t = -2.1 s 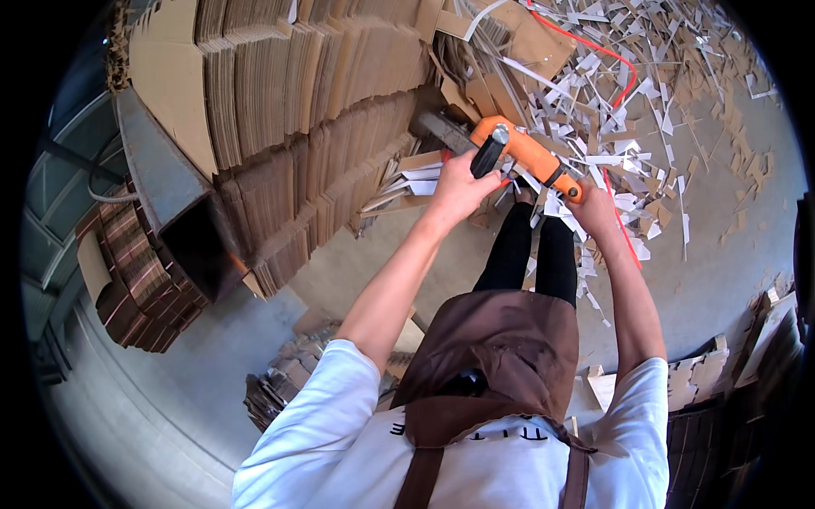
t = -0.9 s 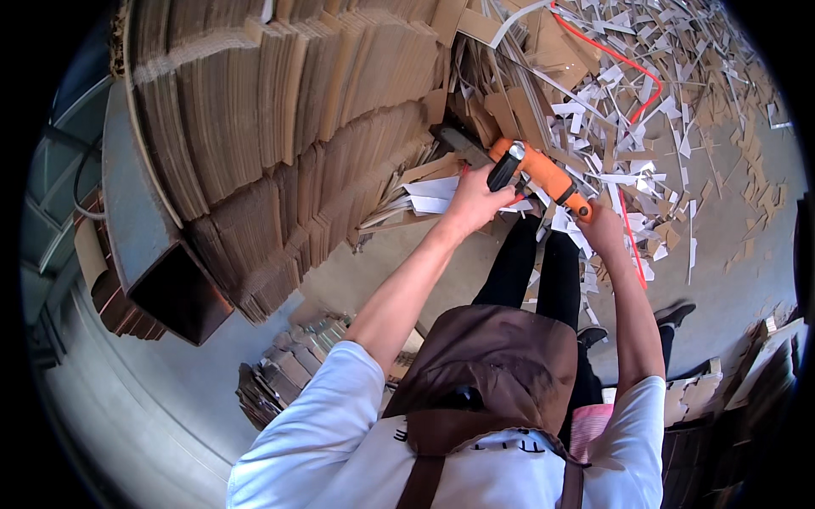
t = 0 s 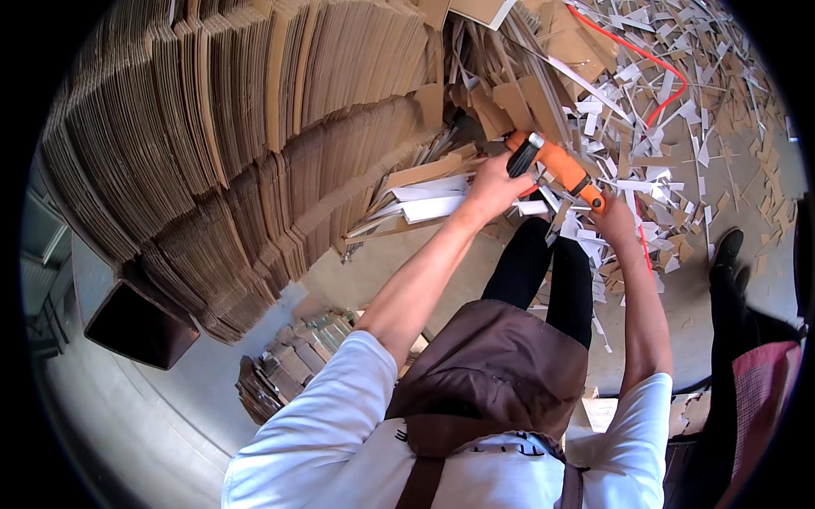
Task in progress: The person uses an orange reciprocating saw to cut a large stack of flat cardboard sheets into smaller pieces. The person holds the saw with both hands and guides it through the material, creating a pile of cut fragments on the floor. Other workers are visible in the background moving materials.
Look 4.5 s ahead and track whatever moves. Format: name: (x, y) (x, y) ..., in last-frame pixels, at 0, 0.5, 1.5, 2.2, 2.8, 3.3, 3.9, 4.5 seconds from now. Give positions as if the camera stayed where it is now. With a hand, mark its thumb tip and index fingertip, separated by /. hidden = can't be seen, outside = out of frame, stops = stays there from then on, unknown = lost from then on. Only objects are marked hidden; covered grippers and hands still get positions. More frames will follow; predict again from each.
orange reciprocating saw: (545, 153) (543, 147) (563, 171) (442, 325) (414, 290) (425, 265) (444, 247) (462, 224)
left hand: (529, 178)/(521, 176) (524, 169)/(516, 168) (554, 176)/(548, 173) (395, 377)/(398, 357) (364, 326)/(363, 309) (382, 301)/(382, 289) (407, 276)/(407, 265) (428, 248)/(427, 238)
right hand: (593, 211)/(598, 202) (590, 203)/(595, 193) (604, 238)/(609, 232) (485, 374)/(497, 369) (439, 333)/(452, 330) (449, 313)/(460, 310) (462, 297)/(473, 297) (476, 280)/(488, 279)

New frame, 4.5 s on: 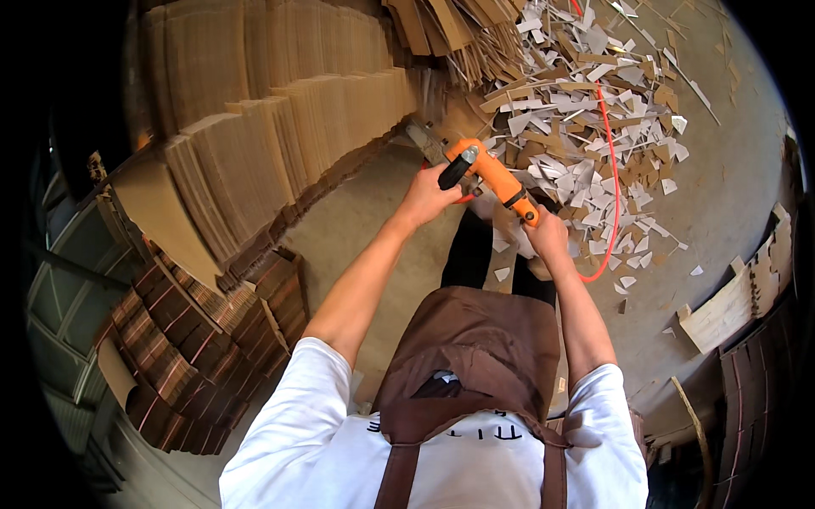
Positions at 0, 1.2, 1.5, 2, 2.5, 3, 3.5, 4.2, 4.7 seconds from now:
orange reciprocating saw: (481, 162) (483, 144) (483, 140) (497, 146) (527, 81) (543, 82) (511, 141) (485, 132) (522, 173)
left hand: (461, 187)/(455, 182) (464, 160)/(456, 159) (465, 155)/(457, 155) (481, 156)/(479, 151) (516, 86)/(504, 85) (523, 74)/(518, 69) (505, 157)/(495, 153) (472, 149)/(463, 148) (510, 188)/(506, 166)
right hand: (526, 223)/(536, 217) (527, 198)/(534, 193) (525, 194)/(532, 188) (536, 201)/(544, 193) (576, 134)/(578, 126) (579, 123)/(583, 120) (572, 175)/(575, 167) (541, 169)/(547, 163) (570, 228)/(577, 223)

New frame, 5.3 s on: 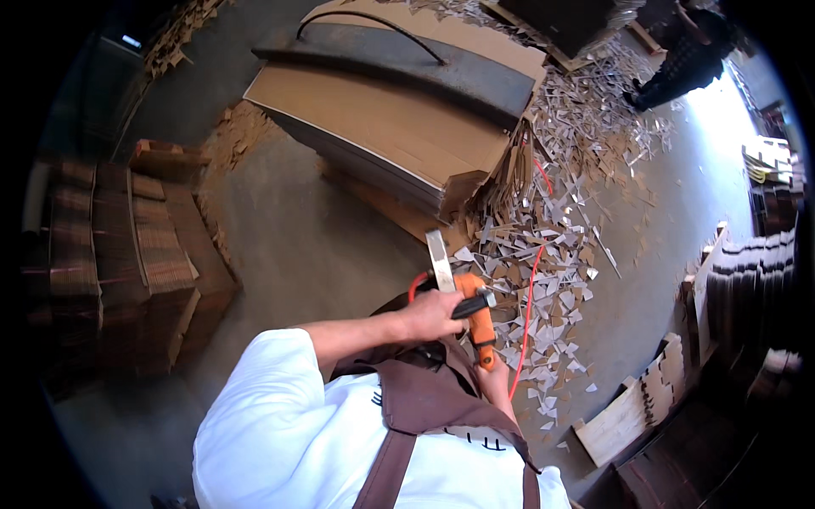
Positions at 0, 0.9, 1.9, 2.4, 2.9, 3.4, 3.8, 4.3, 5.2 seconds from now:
orange reciprocating saw: (474, 299) (410, 263) (411, 256) (411, 258) (414, 257) (414, 255) (415, 257) (411, 272) (368, 236)
left hand: (462, 323)/(456, 310) (367, 276)/(370, 259) (374, 266)/(380, 253) (378, 265)/(382, 250) (382, 261)/(387, 248) (386, 255)/(385, 243) (389, 255)/(388, 246) (381, 278)/(388, 267) (311, 239)/(325, 229)
right hand: (478, 363)/(484, 358) (385, 323)/(393, 325) (385, 314)/(395, 316) (384, 313)/(394, 315) (384, 311)/(395, 312) (386, 309)/(397, 311) (388, 311)/(400, 311) (382, 330)/(392, 332) (341, 301)/(352, 303)

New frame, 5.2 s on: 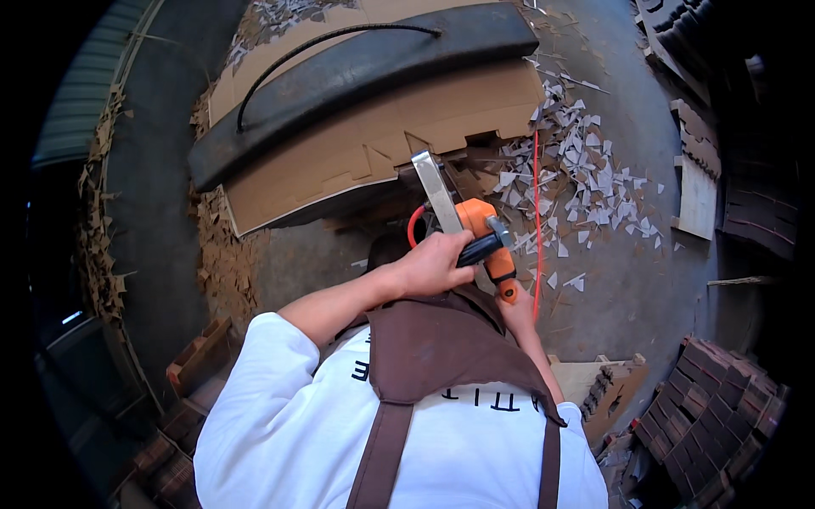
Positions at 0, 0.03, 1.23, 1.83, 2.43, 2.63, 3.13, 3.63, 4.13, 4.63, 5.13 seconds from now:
orange reciprocating saw: (484, 227) (483, 227) (474, 219) (476, 222) (456, 240) (454, 230) (451, 231) (453, 229) (450, 225) (444, 220) (440, 220)
left hand: (473, 270)/(470, 251) (474, 270)/(470, 252) (466, 247)/(461, 235) (468, 249)/(463, 235) (445, 281)/(438, 265) (443, 278)/(436, 262) (441, 274)/(434, 259) (444, 270)/(437, 255) (441, 264)/(434, 249) (432, 251)/(427, 241) (426, 252)/(424, 242)
right hand: (497, 296)/(504, 288) (496, 296)/(503, 289) (486, 282)/(493, 275) (489, 278)/(495, 272) (480, 295)/(486, 288) (478, 291)/(484, 283) (475, 290)/(482, 283) (474, 286)/(481, 279) (472, 284)/(480, 275) (467, 280)/(473, 269) (464, 280)/(471, 273)

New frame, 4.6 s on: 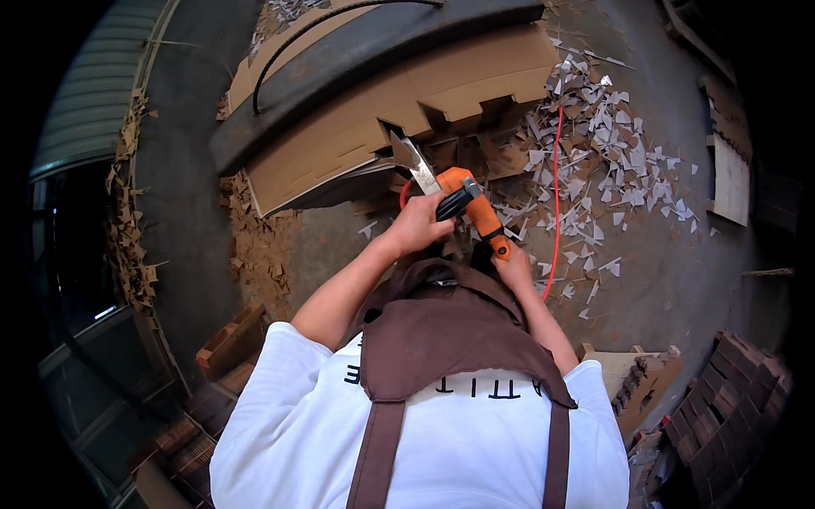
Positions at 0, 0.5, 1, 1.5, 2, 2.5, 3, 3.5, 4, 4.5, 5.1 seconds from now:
orange reciprocating saw: (466, 192) (462, 193) (493, 198) (487, 191) (492, 203) (514, 186) (511, 190) stops
left hand: (451, 221)/(446, 212) (446, 223)/(444, 214) (481, 224)/(474, 212) (474, 211)/(466, 203) (480, 222)/(476, 214) (506, 196)/(505, 189) (504, 196)/(503, 191) (501, 195)/(499, 191) (502, 198)/(497, 194) stops
right hand: (493, 256)/(500, 246) (490, 257)/(498, 250) (510, 265)/(519, 257) (504, 256)/(512, 250) (504, 268)/(513, 262) (518, 252)/(526, 248) (515, 248)/(521, 246) (513, 244)/(520, 241) stops

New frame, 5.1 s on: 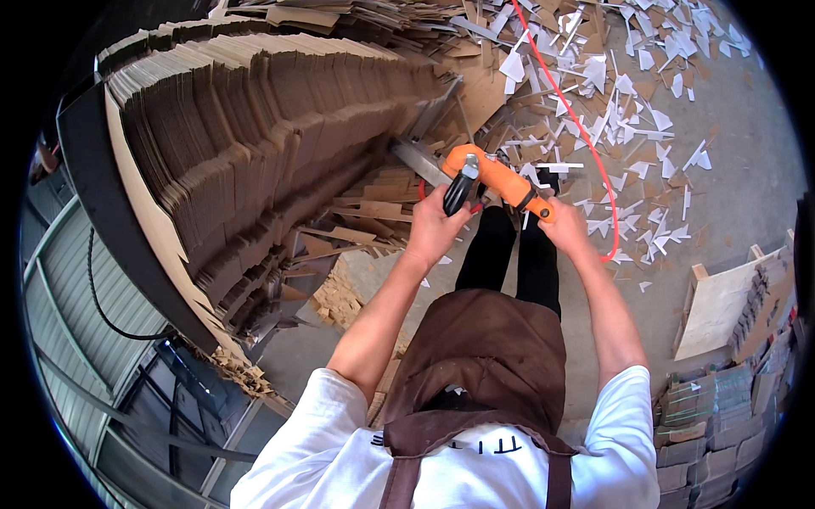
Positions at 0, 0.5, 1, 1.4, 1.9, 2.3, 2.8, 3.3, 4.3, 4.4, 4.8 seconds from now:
orange reciprocating saw: (481, 167) (491, 176) (481, 174) (492, 235) (405, 269) (412, 259) (408, 265) (401, 250) (420, 225) (423, 222) (422, 211)
left hand: (469, 208)/(457, 207) (478, 210)/(472, 205) (466, 216)/(458, 208) (475, 304)/(464, 287) (386, 349)/(371, 337) (388, 340)/(380, 324) (385, 343)/(371, 334) (376, 323)/(366, 313) (395, 276)/(389, 272) (398, 271)/(392, 267) (398, 253)/(399, 241)
right hand: (542, 220)/(551, 212) (549, 235)/(555, 225) (549, 235)/(557, 223) (563, 291)/(573, 277) (500, 307)/(509, 291) (504, 306)/(514, 290) (499, 304)/(509, 289) (495, 292)/(504, 276) (496, 273)/(505, 258) (498, 269)/(507, 254) (495, 262)/(504, 247)

